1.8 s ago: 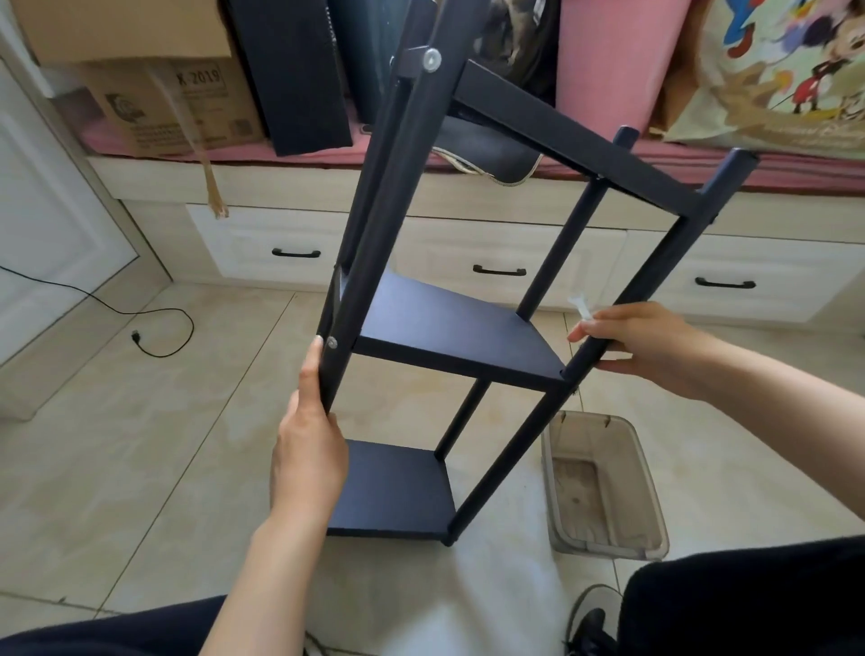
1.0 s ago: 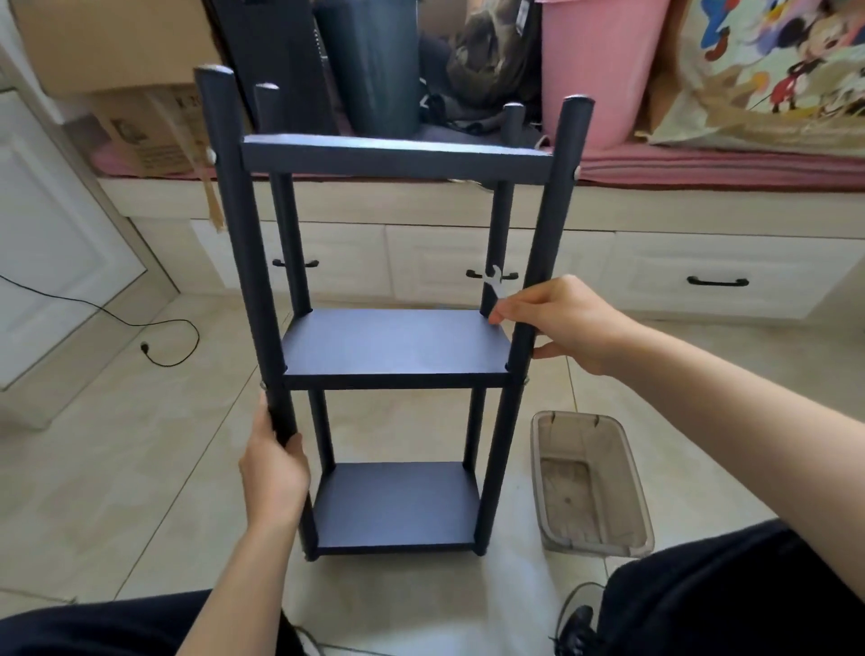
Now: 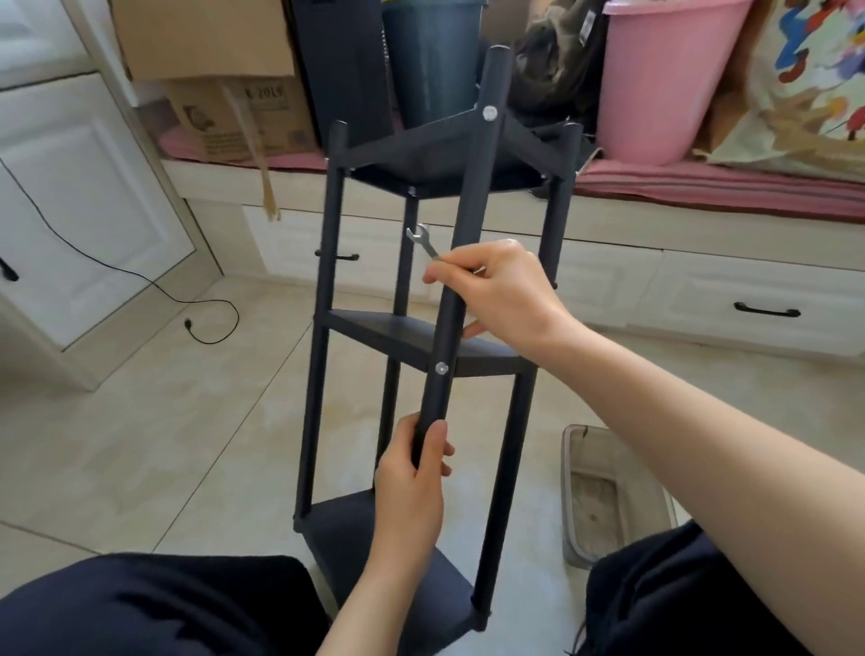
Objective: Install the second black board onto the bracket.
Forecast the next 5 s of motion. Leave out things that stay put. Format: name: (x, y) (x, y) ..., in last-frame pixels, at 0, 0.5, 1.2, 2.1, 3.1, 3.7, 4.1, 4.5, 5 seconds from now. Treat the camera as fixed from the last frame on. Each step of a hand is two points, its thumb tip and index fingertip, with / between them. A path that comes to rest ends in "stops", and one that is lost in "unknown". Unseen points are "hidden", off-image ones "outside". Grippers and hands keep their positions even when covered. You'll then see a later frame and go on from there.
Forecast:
black three-tier shelf: (422, 341) (443, 354) (393, 347) (408, 344) (429, 347) (428, 346) (422, 345) stops
small silver wrench: (428, 248) (413, 256) (400, 397) (398, 367) (414, 374) (421, 366) (403, 366) (402, 356) (408, 375)
left hand: (434, 419)/(446, 427) (423, 415)/(420, 422) (350, 411)/(340, 386) (369, 407)/(363, 379) (382, 407)/(368, 382) (382, 411)/(370, 383) (377, 407)/(368, 382) (375, 407)/(370, 387) (373, 406)/(359, 381)
right hand: (433, 262)/(423, 273) (408, 275)/(397, 286) (412, 410)/(393, 429) (391, 375)/(386, 379) (415, 384)/(400, 382) (418, 371)/(408, 384) (395, 373)/(394, 377) (395, 359)/(392, 372) (404, 389)/(392, 388)

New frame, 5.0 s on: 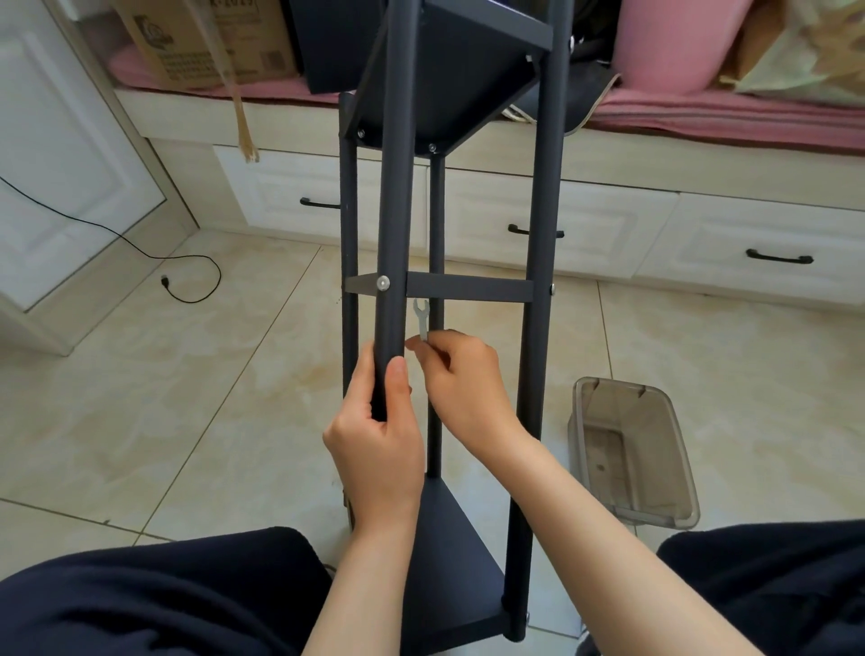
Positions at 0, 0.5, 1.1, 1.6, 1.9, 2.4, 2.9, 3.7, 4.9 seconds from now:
black three-tier shelf: (438, 285) (436, 287) (438, 288) (447, 287) (458, 293) (472, 300) (479, 297) (483, 290) (434, 296)
small silver wrench: (423, 326) (418, 312) (412, 304) (421, 304) (453, 361) (598, 267) (588, 217) (572, 188) (459, 240)
left hand: (392, 359)/(371, 332) (384, 360)/(379, 341) (390, 363)/(381, 337) (397, 362)/(389, 358) (403, 366)/(389, 345) (419, 378)/(397, 351) (414, 375)/(382, 345) (388, 342)/(397, 373) (444, 378)/(433, 360)
right hand: (420, 340)/(405, 341) (427, 322)/(406, 326) (407, 308)/(403, 324) (408, 316)/(402, 332) (446, 374)/(440, 398) (582, 293)/(575, 308) (566, 242)/(554, 249) (548, 216)/(532, 228) (452, 261)/(435, 265)

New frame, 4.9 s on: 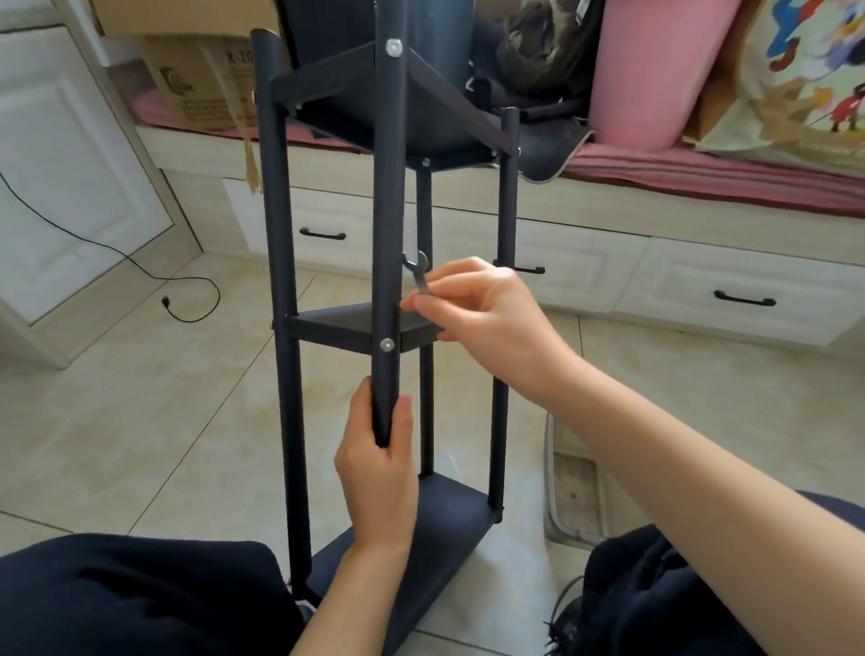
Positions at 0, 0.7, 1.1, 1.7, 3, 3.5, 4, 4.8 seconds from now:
black three-tier shelf: (399, 325) (413, 315) (405, 313) (411, 314) (384, 314) (384, 317) (413, 315) (427, 315)
small silver wrench: (420, 279) (438, 368) (405, 351) hidden (371, 346) (363, 348) (389, 347) (406, 354)
left hand: (406, 397)/(398, 381) (416, 398)/(393, 367) (398, 394)/(373, 363) (402, 394)/(380, 362) (348, 390)/(334, 361) (348, 394)/(329, 367) (374, 393)/(357, 361) (389, 391)/(372, 359)
right hand: (413, 296)/(400, 299) (444, 378)/(427, 383) (411, 363)/(395, 367) (395, 352)/(391, 356) (371, 353)/(362, 353) (368, 353)/(364, 353) (379, 339)/(376, 353) (401, 363)/(392, 387)

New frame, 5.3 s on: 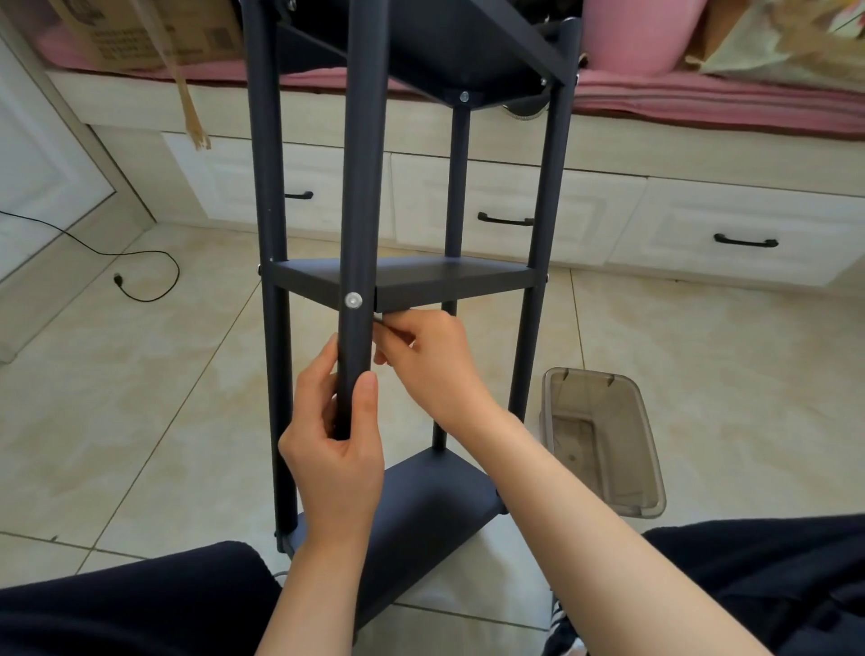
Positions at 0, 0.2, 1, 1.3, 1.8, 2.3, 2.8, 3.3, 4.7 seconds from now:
black three-tier shelf: (403, 277) (405, 277) (412, 280) (421, 285) (450, 289) (450, 281) (427, 316) (426, 297) (371, 302)
small silver wrench: (378, 318) (379, 316) (421, 345) (462, 337) (607, 271) (614, 235) (565, 252) (560, 204) (345, 164)
left hand: (364, 373)/(340, 336) (365, 374)/(340, 336) (380, 377)/(351, 337) (394, 391)/(364, 348) (399, 398)/(380, 358) (366, 366)/(357, 341) (301, 379)/(284, 354) (301, 362)/(287, 347) (432, 375)/(423, 372)
right hand: (371, 320)/(363, 346) (372, 319)/(362, 327) (407, 354)/(395, 356) (456, 349)/(450, 375) (588, 292)/(585, 301) (588, 259)/(583, 270) (549, 271)/(542, 292) (532, 217)/(521, 239) (334, 183)/(322, 216)

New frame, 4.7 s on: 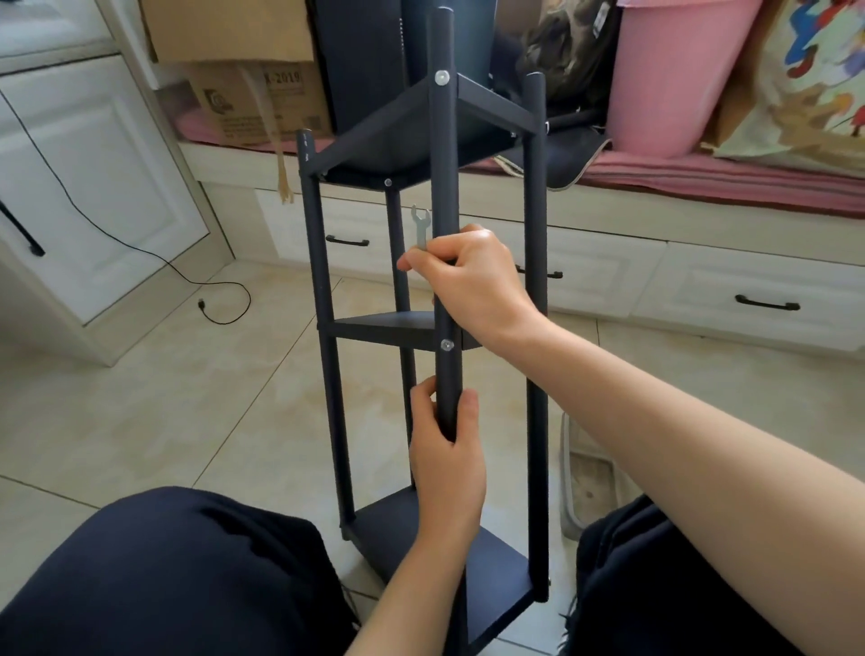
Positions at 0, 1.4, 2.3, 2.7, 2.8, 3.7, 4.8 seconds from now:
black three-tier shelf: (430, 329) (427, 331) (440, 332) (446, 332) (448, 332) (456, 332) (457, 334)
small silver wrench: (422, 237) (440, 373) (437, 363) (441, 353) (438, 352) (450, 362) (441, 349)
left hand: (468, 386)/(462, 383) (401, 381)/(403, 362) (412, 384)/(414, 364) (415, 382)/(424, 363) stops
right hand: (414, 249)/(402, 269) (447, 384)/(435, 396) (446, 362)/(435, 374) (438, 365)/(430, 362) (435, 363)/(428, 362) (447, 373)/(431, 378) (432, 354)/(427, 369)

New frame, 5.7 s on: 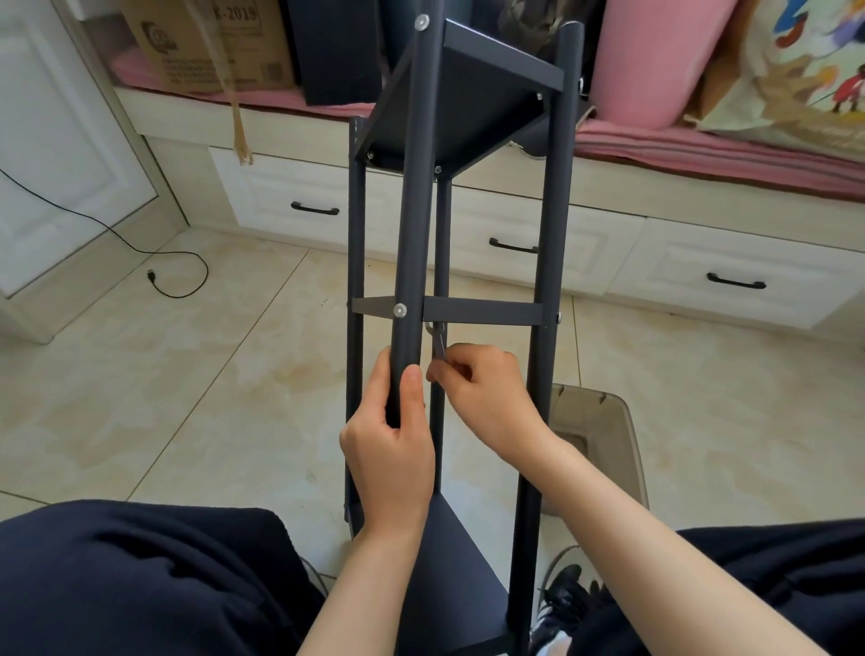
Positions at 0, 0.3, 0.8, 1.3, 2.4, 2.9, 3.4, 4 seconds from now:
black three-tier shelf: (446, 310) (448, 311) (447, 311) (443, 311) (466, 309) (450, 310) (462, 313) (465, 319)
small silver wrench: (439, 346) (448, 347) (439, 335) hidden (649, 372) (589, 470) (579, 471) (579, 471)
left hand: (408, 366)/(392, 339) (409, 367)/(400, 340) (408, 367)/(401, 341) (402, 371)/(397, 346) (420, 370)/(418, 354) (405, 373)/(408, 364) (428, 373)/(421, 354) (440, 388)/(436, 373)
right hand: (437, 359)/(426, 378) (442, 355)/(438, 383) (428, 340)/(419, 353) (410, 330)/(402, 338) (598, 375)/(588, 381) (585, 484)/(583, 491) (561, 344)/(544, 370) (557, 314)/(556, 248)

